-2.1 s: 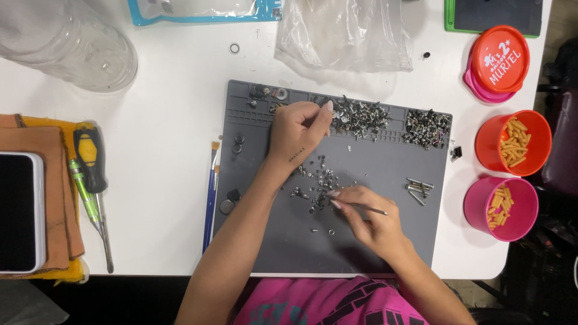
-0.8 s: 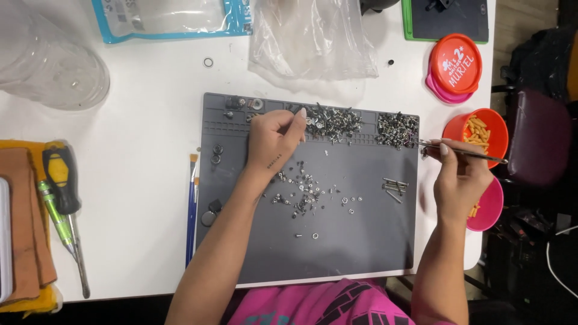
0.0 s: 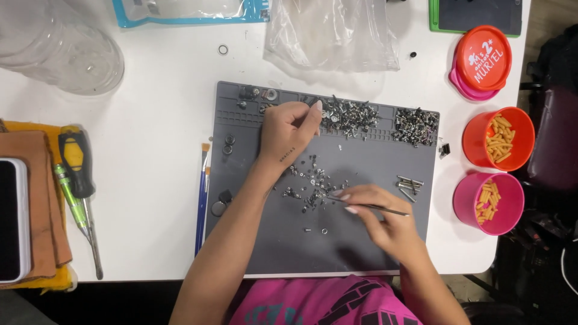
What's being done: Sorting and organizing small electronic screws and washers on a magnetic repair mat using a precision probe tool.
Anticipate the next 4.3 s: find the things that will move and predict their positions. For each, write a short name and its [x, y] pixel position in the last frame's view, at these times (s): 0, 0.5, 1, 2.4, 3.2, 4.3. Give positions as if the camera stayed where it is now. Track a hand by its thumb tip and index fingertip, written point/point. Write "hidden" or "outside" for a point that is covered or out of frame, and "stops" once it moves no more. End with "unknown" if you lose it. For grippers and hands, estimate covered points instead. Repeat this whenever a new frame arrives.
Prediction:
black metal tweezers: [368, 206] [350, 199] [490, 149] [363, 195] [366, 194] [393, 193]
right hand: [346, 203]/[343, 201] [332, 195]/[326, 199] [478, 144]/[472, 142] [341, 193]/[339, 191] [347, 191]/[345, 192] [364, 190]/[365, 185]

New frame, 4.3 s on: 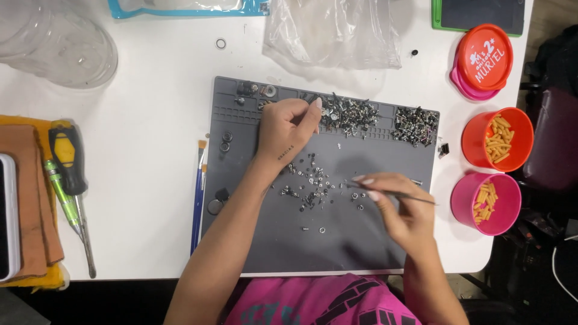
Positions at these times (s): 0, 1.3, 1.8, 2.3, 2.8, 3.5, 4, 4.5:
black metal tweezers: [393, 193] [484, 153] [489, 154] [405, 175] [368, 175] [325, 171] [357, 146] [354, 138]
left hand: [324, 100]/[314, 135] [320, 102]/[314, 137] [319, 101]/[314, 136] [323, 97]/[317, 131] [319, 91]/[317, 124] [302, 85]/[305, 123] [303, 85]/[305, 122] [299, 83]/[302, 120]
right hand: [364, 190]/[365, 185] [473, 144]/[468, 142] [477, 142]/[475, 142] [381, 170]/[382, 167] [342, 174]/[342, 168] [303, 170]/[307, 165] [334, 142]/[335, 139] [334, 133]/[337, 130]

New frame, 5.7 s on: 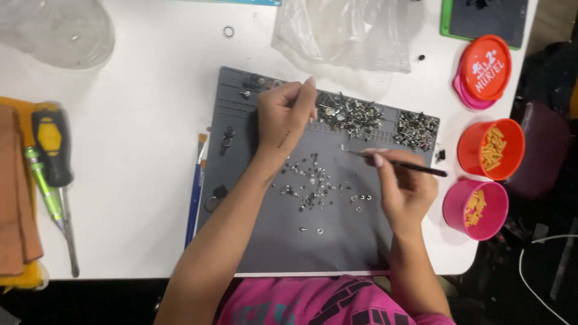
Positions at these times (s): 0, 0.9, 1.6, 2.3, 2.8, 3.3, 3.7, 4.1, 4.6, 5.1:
black metal tweezers: [398, 163] [456, 168] [330, 177] [443, 156] [468, 153] [468, 148] [439, 170] [330, 188] [330, 178] [336, 178]
right hand: [372, 152]/[376, 153] [433, 155]/[438, 153] [307, 175]/[308, 170] [426, 145]/[427, 145] [450, 141]/[448, 139] [453, 135]/[452, 136] [414, 158]/[418, 157] [310, 184]/[312, 180] [311, 175]/[312, 172] [317, 176]/[317, 173]

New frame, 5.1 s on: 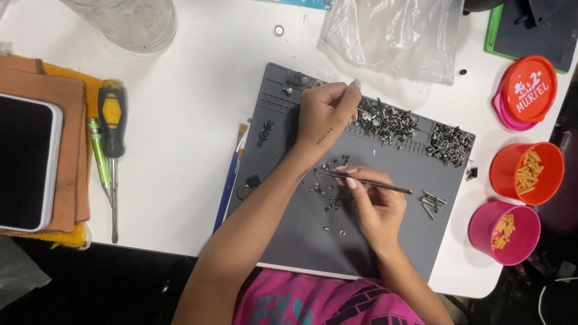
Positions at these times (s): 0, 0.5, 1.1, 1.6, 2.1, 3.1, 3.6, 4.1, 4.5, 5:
black metal tweezers: [366, 181] [366, 178] [368, 175] [370, 173] [514, 188] [512, 178] [514, 179] [457, 184] [397, 204] [383, 220]
right hand: [348, 177]/[348, 174] [347, 175]/[347, 173] [351, 171]/[351, 168] [352, 169]/[351, 168] [499, 172]/[499, 173] [503, 166]/[502, 168] [504, 166]/[503, 168] [434, 171]/[439, 173] [374, 202]/[377, 199] [364, 219]/[363, 217]

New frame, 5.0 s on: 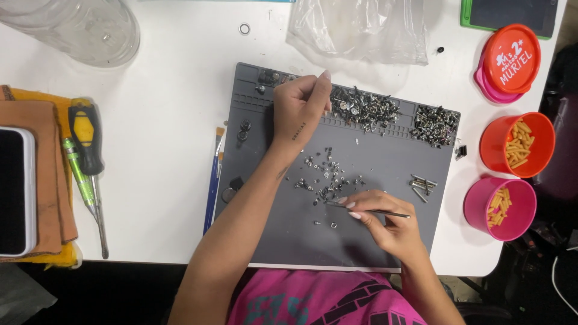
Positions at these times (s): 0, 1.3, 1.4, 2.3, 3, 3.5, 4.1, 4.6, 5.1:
black metal tweezers: [368, 209] [404, 164] [380, 191] [360, 212] [410, 185] [474, 148] [391, 203] [375, 209] [443, 175]
right hand: [350, 210]/[348, 208] [373, 159]/[377, 156] [349, 194]/[355, 189] [340, 211]/[339, 208] [384, 179]/[390, 179] [461, 134]/[463, 137] [366, 202]/[369, 199] [354, 206]/[352, 207] [425, 169]/[430, 169]

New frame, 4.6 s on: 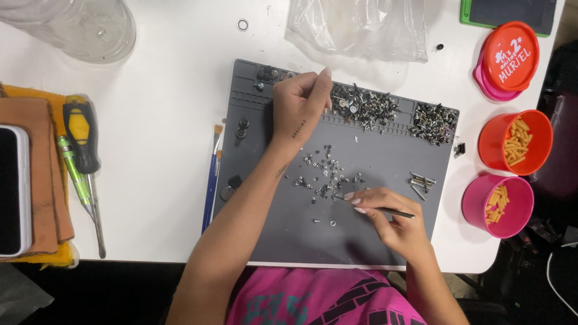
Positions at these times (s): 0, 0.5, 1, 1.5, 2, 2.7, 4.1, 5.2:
black metal tweezers: [375, 207] [443, 173] [471, 162] [411, 183] [432, 168] [433, 133] [378, 160] [388, 116]
right hand: [354, 204]/[352, 205] [425, 167]/[430, 167] [454, 148]/[458, 147] [400, 183]/[401, 180] [425, 164]/[424, 162] [415, 123]/[418, 124] [358, 161]/[361, 157] [375, 111]/[377, 110]

